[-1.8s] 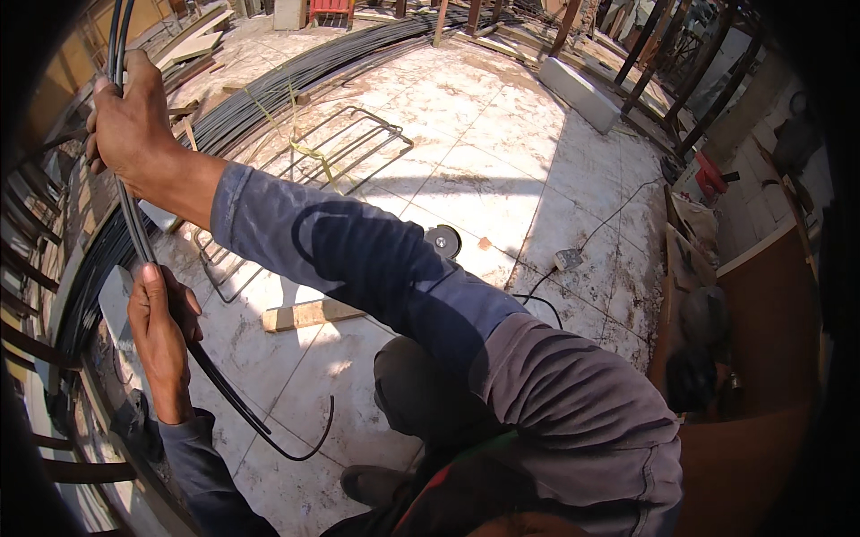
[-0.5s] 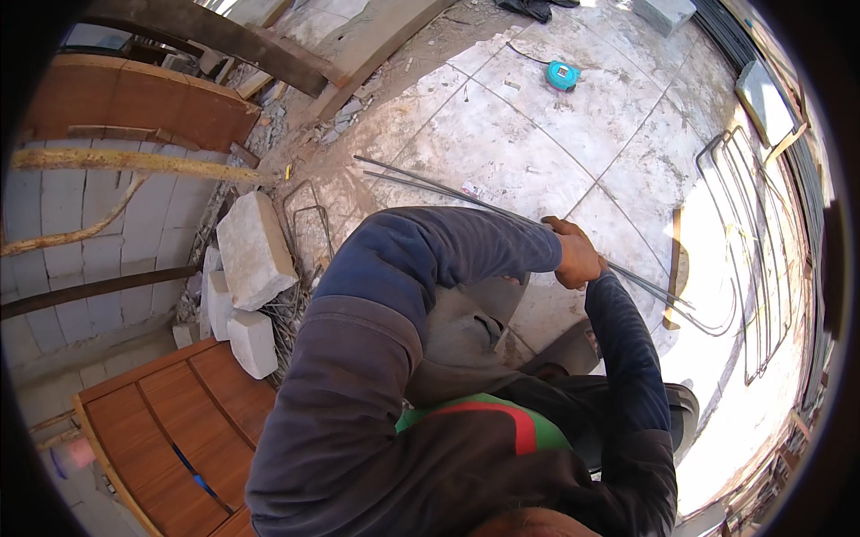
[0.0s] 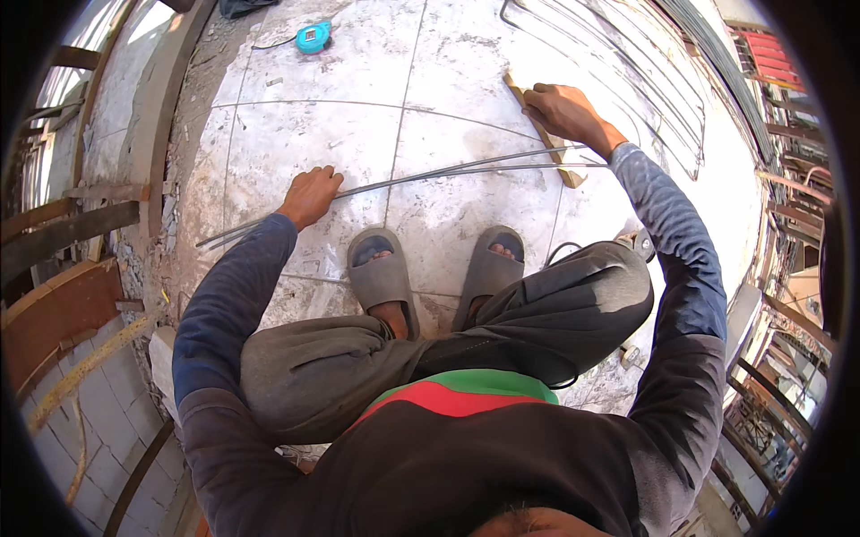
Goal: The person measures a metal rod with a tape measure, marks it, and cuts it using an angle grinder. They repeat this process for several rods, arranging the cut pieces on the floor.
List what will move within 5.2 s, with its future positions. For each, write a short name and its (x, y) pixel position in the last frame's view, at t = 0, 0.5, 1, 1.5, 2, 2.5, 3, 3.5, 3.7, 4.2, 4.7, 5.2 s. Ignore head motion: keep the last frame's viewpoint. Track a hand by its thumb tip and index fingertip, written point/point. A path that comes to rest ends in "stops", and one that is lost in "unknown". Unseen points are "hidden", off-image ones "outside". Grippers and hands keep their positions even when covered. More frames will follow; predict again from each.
pair of thin steel rods: (396, 181) (446, 175) (412, 173) (375, 184) (363, 182) (365, 177) (366, 178) (366, 175) (368, 180) (375, 177) (389, 174) (382, 177)
left hand: (335, 192)/(337, 185) (307, 209)/(315, 202) (287, 212)/(294, 205) (287, 229)/(291, 218) (294, 210)/(298, 201) (307, 203)/(313, 190) (309, 205)/(314, 195) (306, 202)/(315, 189) (309, 207)/(316, 195) (304, 207)/(306, 196) stops
right hand: (529, 113)/(533, 107) (598, 172)/(593, 179) (589, 154)/(584, 160) (585, 149)/(595, 155) (539, 131)/(539, 116) (531, 141)/(523, 138) (534, 137)/(525, 132) (541, 132)/(532, 124) (538, 133)/(529, 128) (519, 148)/(519, 130) (521, 157)/(520, 143) (526, 158)/(525, 152)

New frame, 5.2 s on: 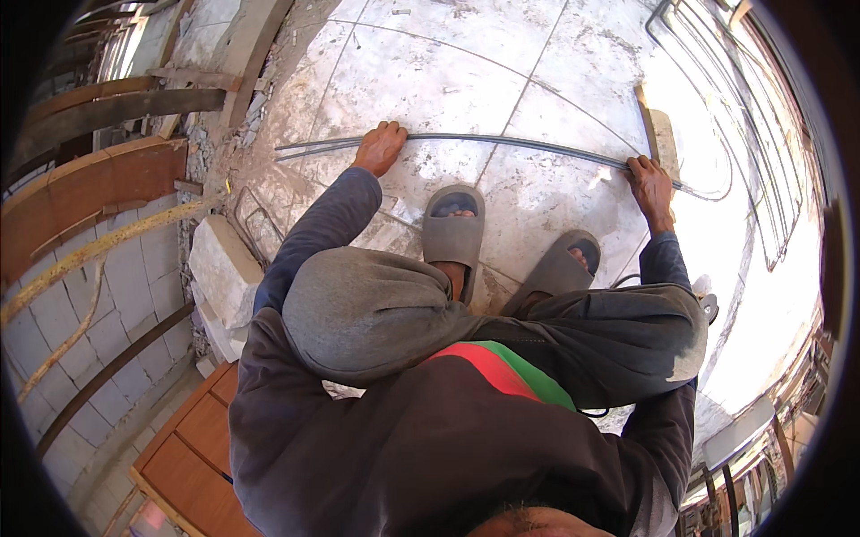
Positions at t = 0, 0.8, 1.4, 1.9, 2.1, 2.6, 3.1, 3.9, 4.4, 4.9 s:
pair of thin steel rods: (484, 138) (490, 141) (516, 143) (540, 145) (544, 147) (517, 145) (508, 144) (480, 142) stops
short wooden block: (660, 141) (660, 141) (660, 141) (660, 141) (660, 141) (669, 172) (672, 174) (664, 167) stops
teal angle grinder: (704, 310) (704, 310) (704, 310) (690, 308) (685, 311) (685, 311) (685, 311) (690, 298) (702, 307) (709, 267)
left hand: (393, 142)/(397, 137) (363, 144)/(364, 141) (398, 134)/(406, 117) (571, 133)/(565, 122) (592, 153)/(583, 147) (594, 162)/(580, 161) (592, 163)/(580, 162) (597, 162)/(582, 157) (659, 230)/(660, 215) (656, 306)/(666, 259)
right hand: (630, 171)/(631, 165) (601, 165)/(602, 163) (612, 190)/(624, 176) (664, 300)/(671, 309) (656, 244)/(680, 246) (635, 212)/(657, 218) (642, 218)/(659, 229) (672, 270)/(687, 287) (681, 265)/(690, 275) (704, 252)/(703, 255)

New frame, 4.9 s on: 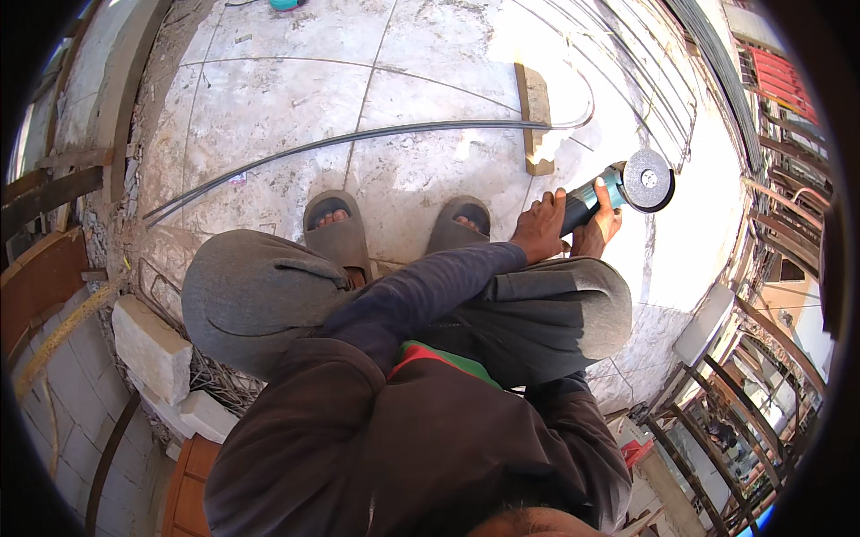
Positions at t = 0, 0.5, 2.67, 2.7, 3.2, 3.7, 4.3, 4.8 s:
teal angle grinder: (607, 192) (602, 205) (583, 170) (582, 169) (585, 164) stops
left hand: (565, 246)/(561, 199) (562, 257)/(561, 226) (456, 128)/(447, 128) stops
right hand: (599, 180)/(601, 184) (627, 221)/(596, 188) (570, 179)/(584, 163) (571, 179)/(585, 162) (580, 177)/(587, 157) (581, 178)/(586, 161) (584, 176)/(585, 167) (584, 178)/(584, 173)

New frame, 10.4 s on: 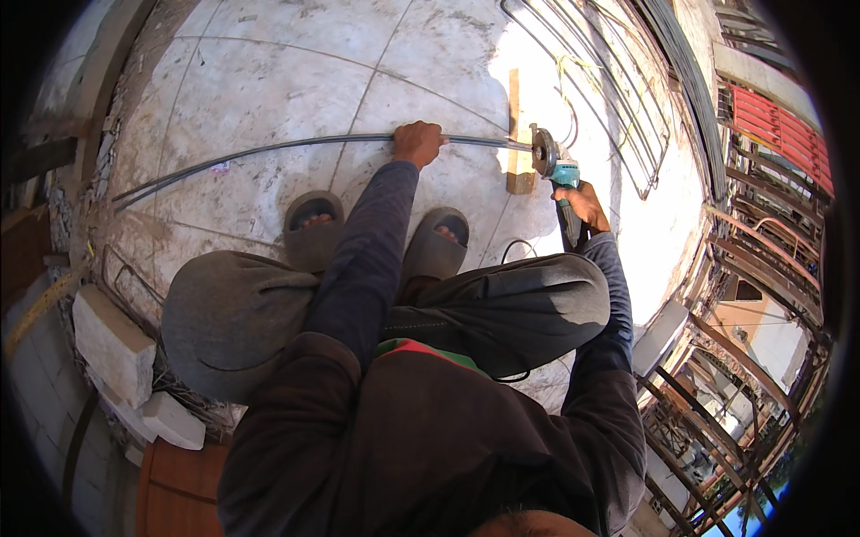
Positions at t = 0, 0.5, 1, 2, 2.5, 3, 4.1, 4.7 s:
pair of thin steel rods: (333, 138) (332, 139) (333, 139) (336, 139) (351, 139) (345, 139) (354, 137) (355, 138)
teal angle grinder: (564, 180) (562, 176) (562, 174) (580, 199) (569, 220) (575, 227) (551, 216) (548, 223)
right hand: (559, 194)/(560, 193) (556, 190)/(558, 187) (554, 190)/(558, 184) (571, 204)/(582, 209) (560, 224)/(561, 230) (567, 229)/(572, 239) (553, 216)/(549, 214) (552, 220)/(542, 217)

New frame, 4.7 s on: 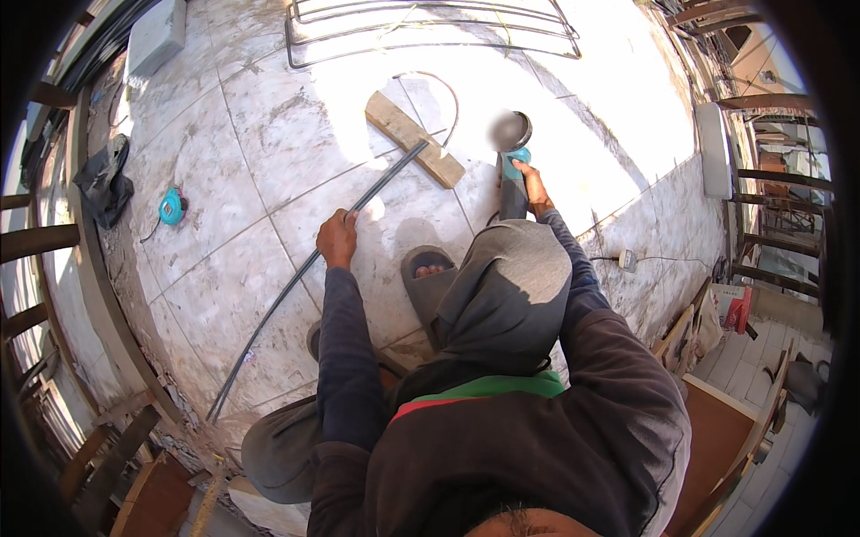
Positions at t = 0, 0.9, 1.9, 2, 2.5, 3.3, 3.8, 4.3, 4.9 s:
pair of thin steel rods: (309, 262) (304, 263) (301, 271) (299, 274) (286, 276) (270, 237) stops
rectangular bent rebar frame: (437, 11) (437, 11) (437, 11) (437, 11) (437, 11) (437, 11) outside outside outside
left hand: (354, 212)/(346, 218) (351, 213)/(343, 220) (319, 262)/(304, 268) (314, 268)/(303, 270) (287, 281)/(283, 274) (395, 249)/(339, 198) (396, 250)/(342, 200) (394, 250)/(340, 198) (379, 248)/(337, 205)
right hand: (515, 161)/(508, 166) (512, 178)/(526, 185) (412, 224)/(414, 213) (372, 238)/(365, 226) (372, 243)/(353, 232) (364, 52)/(367, 45) (350, 28)/(360, 17) outside outside

